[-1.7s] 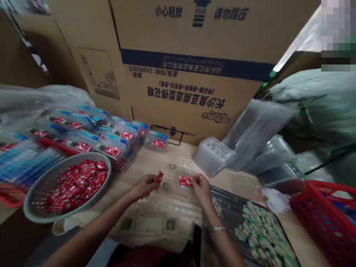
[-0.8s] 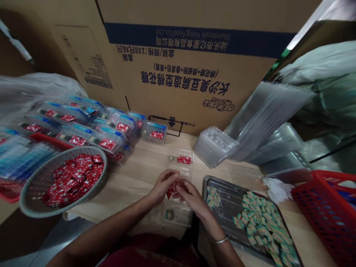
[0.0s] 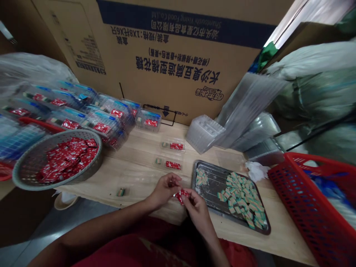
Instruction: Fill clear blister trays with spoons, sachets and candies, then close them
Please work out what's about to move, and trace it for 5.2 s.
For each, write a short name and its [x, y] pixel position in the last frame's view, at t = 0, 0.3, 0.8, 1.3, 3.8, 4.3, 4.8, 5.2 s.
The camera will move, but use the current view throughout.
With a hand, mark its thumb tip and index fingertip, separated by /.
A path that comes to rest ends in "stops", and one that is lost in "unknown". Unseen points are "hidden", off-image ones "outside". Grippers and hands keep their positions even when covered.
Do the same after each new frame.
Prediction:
red sachet: [181, 196] [175, 191] [172, 194] [173, 193] hidden hidden [177, 189] [177, 189]
left hand: [183, 189]/[180, 181] [146, 167]/[148, 162] [85, 166]/[88, 165] [89, 160]/[88, 164] unknown
right hand: [183, 193]/[179, 191] [181, 189]/[179, 187] [178, 194]/[174, 194] [173, 191]/[172, 194] unknown

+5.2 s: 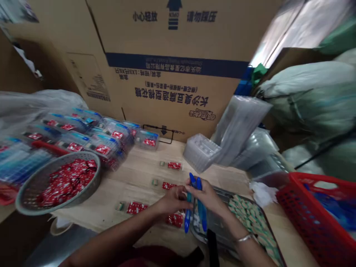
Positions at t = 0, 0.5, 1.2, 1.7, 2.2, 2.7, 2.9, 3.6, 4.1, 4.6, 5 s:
blue pen-shaped tube: hidden [168, 175] [176, 155] [173, 156] stops
blue pen-shaped tube: hidden hidden hidden [178, 243] [172, 176] [169, 173] stops
blue pen-shaped tube: hidden hidden hidden hidden [199, 222] [198, 209] [188, 204] [175, 198] [179, 199] [167, 199] [167, 199]
blue pen-shaped tube: hidden hidden hidden hidden [207, 227] [204, 218] [193, 212] [195, 209] [197, 206] [136, 194] [141, 191]
left hand: [196, 205]/[192, 196] [167, 180]/[164, 165] [170, 160]/[174, 159] [163, 243]/[160, 246] [161, 178]/[162, 176] [171, 188]/[175, 183] [184, 206]/[185, 186] [173, 199]/[175, 198] [183, 207]/[185, 195] [126, 196]/[133, 194] [132, 191]/[136, 187]
right hand: [187, 186]/[186, 184] [171, 184]/[168, 179] [198, 196]/[197, 194] [190, 245]/[185, 243] [195, 226]/[194, 222] [193, 205]/[190, 198] [186, 199]/[185, 190] unknown

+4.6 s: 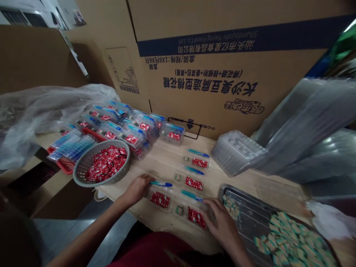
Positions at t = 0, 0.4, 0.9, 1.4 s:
red sachet: [196, 217] [196, 217] [197, 225] hidden
red sachet: [160, 200] [160, 200] [160, 199] [149, 207]
blue pen-shaped tube: [161, 184] [165, 182] [165, 183] [158, 192]
clear blister tray: [157, 194] [159, 192] [158, 193] [149, 201]
left hand: [151, 185]/[157, 183] [156, 181]/[161, 178] [157, 190]/[159, 182] [143, 215]/[153, 185]
right hand: [202, 211]/[200, 203] [199, 232]/[198, 201] [199, 235]/[196, 199] [189, 189]/[189, 166]

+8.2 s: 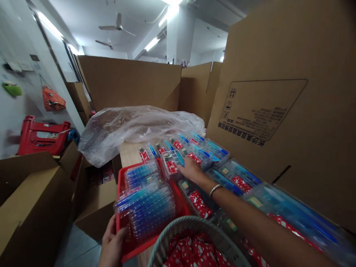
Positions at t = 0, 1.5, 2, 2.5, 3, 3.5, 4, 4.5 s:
shallow red basket of trays with blue tubes: [147, 204] [164, 212] outside stops
left hand: [129, 228]/[123, 211] [135, 218]/[131, 208] unknown

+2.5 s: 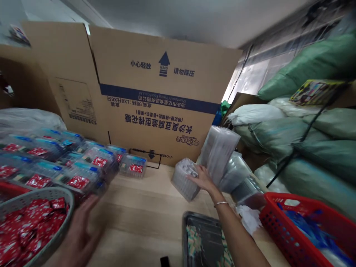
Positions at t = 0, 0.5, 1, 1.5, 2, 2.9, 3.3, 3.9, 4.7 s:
stack of empty clear trays: [187, 179] [176, 188] [132, 229] [141, 251] [143, 246] [144, 256] [146, 253] [145, 257] [145, 257]
clear blister tray: hidden hidden hidden hidden hidden hidden hidden [143, 222] [166, 187]
left hand: [114, 220]/[106, 200] [174, 190]/[172, 181] [127, 238]/[128, 221] [132, 261]/[141, 233] [155, 187]/[153, 176] outside/[161, 223] outside/[160, 223] [137, 226]/[144, 213] [158, 183]/[154, 179]
right hand: [189, 175]/[195, 165] [180, 196]/[178, 176] [138, 247]/[138, 219] [143, 262]/[148, 266] [169, 183]/[168, 180] outside outside [168, 212]/[168, 220] [180, 181]/[176, 179]

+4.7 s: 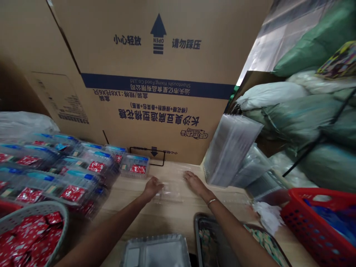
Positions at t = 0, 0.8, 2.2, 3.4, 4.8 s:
stack of empty clear trays: [156, 254] outside outside outside outside
clear blister tray: [172, 189] [171, 198] [171, 198] [171, 198] hidden
clear blister tray: hidden hidden [142, 195] [131, 200] hidden
left hand: [164, 184]/[159, 180] outside/[156, 249] [121, 202]/[119, 193] [118, 200]/[120, 197] outside/[153, 245]
right hand: [188, 180]/[183, 177] outside outside/[173, 257] outside [178, 264]/[179, 253]

